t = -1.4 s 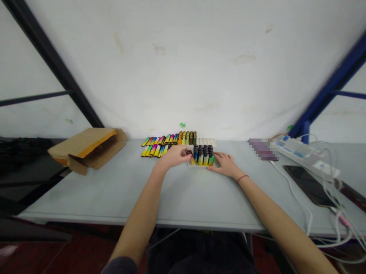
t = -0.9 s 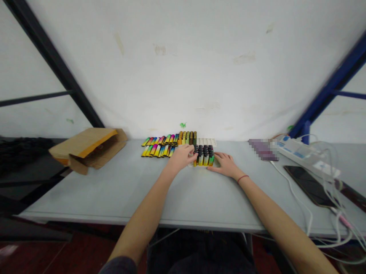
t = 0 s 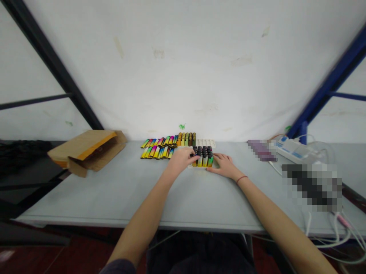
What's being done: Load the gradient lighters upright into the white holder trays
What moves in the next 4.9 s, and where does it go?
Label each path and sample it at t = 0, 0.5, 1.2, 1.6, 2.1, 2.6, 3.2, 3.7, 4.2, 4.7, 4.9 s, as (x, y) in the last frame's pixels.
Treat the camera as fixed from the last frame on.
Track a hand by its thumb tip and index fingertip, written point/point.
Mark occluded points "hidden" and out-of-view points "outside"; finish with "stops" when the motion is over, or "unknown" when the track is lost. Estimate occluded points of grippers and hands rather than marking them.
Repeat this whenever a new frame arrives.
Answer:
blue-yellow gradient lighter: hidden hidden hidden (176, 152) (182, 154) (184, 154) (182, 152) (181, 153) (186, 150) (189, 152) (190, 153)
left hand: (199, 157)/(194, 158) (201, 159)/(196, 156) (176, 153)/(174, 152) (178, 153)/(178, 154) (182, 142)/(183, 148) (183, 142)/(186, 153) (178, 144)/(181, 153) (178, 143)/(183, 153) (189, 148)/(190, 146) (190, 151)/(192, 146) (183, 148)/(183, 144)

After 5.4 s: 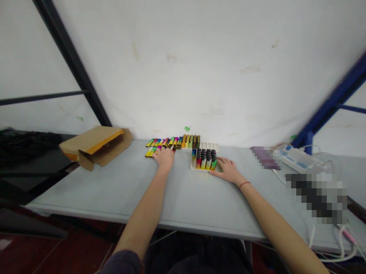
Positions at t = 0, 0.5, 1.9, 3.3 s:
silver-gold gradient lighter: (169, 151) (181, 143) (185, 151) (193, 155)
left hand: (171, 149)/(171, 152) (184, 139)/(183, 142) (182, 145)/(185, 152) (194, 153)/(195, 152)

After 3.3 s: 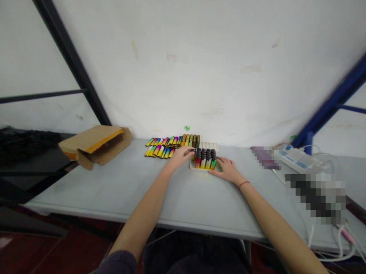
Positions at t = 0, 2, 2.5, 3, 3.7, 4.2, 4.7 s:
red-yellow gradient lighter: hidden (185, 153) (183, 152) (181, 152) (179, 152) (186, 147) (193, 156)
left hand: (194, 153)/(195, 151) (185, 144)/(187, 149) (180, 144)/(184, 152) unknown

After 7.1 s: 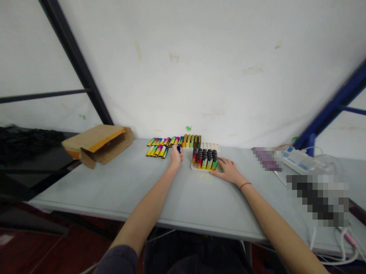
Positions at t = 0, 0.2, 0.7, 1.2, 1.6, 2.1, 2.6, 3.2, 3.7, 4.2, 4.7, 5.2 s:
blue-yellow gradient lighter: (179, 150) (180, 151) (181, 151) (190, 147) (194, 158) (194, 160) stops
silver-gold gradient lighter: hidden hidden hidden hidden hidden hidden (162, 152) (178, 148) (181, 152) (182, 150) (182, 150) (191, 151)
left hand: (176, 144)/(179, 151) (177, 145)/(180, 151) (177, 144)/(181, 151) (192, 147)/(191, 145) (195, 159)/(196, 154) (194, 158)/(194, 153) (167, 152)/(165, 152) (179, 143)/(179, 145) (181, 142)/(183, 150) (180, 145)/(183, 151) (180, 143)/(183, 150) (194, 151)/(193, 151)

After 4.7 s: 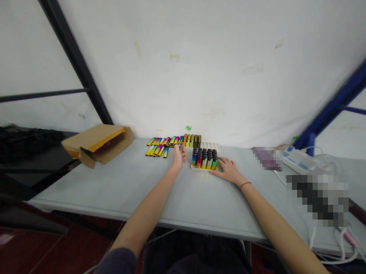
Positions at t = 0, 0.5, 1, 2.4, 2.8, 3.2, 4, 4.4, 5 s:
white holder tray with lighters: (204, 167) (204, 167) (204, 167) (238, 172) (236, 162) (220, 151) (211, 148) stops
second white holder tray: (210, 145) (210, 145) (210, 145) (210, 146) (209, 161) (204, 162) stops
pink-yellow gradient lighter: (199, 163) (199, 163) (199, 163) (232, 168) (231, 158) (216, 147) (207, 144) stops
silver-gold gradient lighter: (182, 150) (191, 151) (195, 161) (226, 165) (226, 156) (212, 146) (203, 143) stops
blue-yellow gradient lighter: (166, 152) (166, 152) (166, 152) (166, 152) (166, 152) (166, 152) (166, 152) (174, 152) (178, 154)
left hand: (180, 143)/(183, 150) (194, 151)/(193, 151) (195, 159)/(194, 156) (215, 157)/(214, 151) (211, 171)/(212, 168) (203, 170)/(207, 169) (192, 159)/(195, 156) (176, 155)/(173, 154) unknown

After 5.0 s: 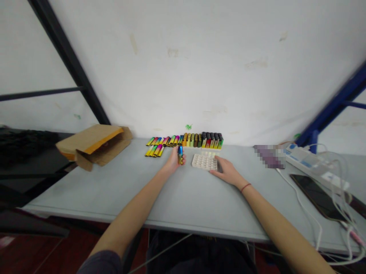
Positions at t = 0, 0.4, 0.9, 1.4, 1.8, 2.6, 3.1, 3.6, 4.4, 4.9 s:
blue-yellow gradient lighter: (178, 154) (182, 156) (180, 155) (180, 154) (212, 151) (214, 153) stops
magenta-yellow gradient lighter: (158, 151) (158, 151) (158, 151) (158, 151) (158, 151) (158, 151) (158, 151) (161, 150) (164, 149) (176, 141)
silver-gold gradient lighter: (161, 151) (161, 151) (161, 151) (161, 151) (161, 151) (161, 151) (162, 151) (162, 150) (171, 152) hidden

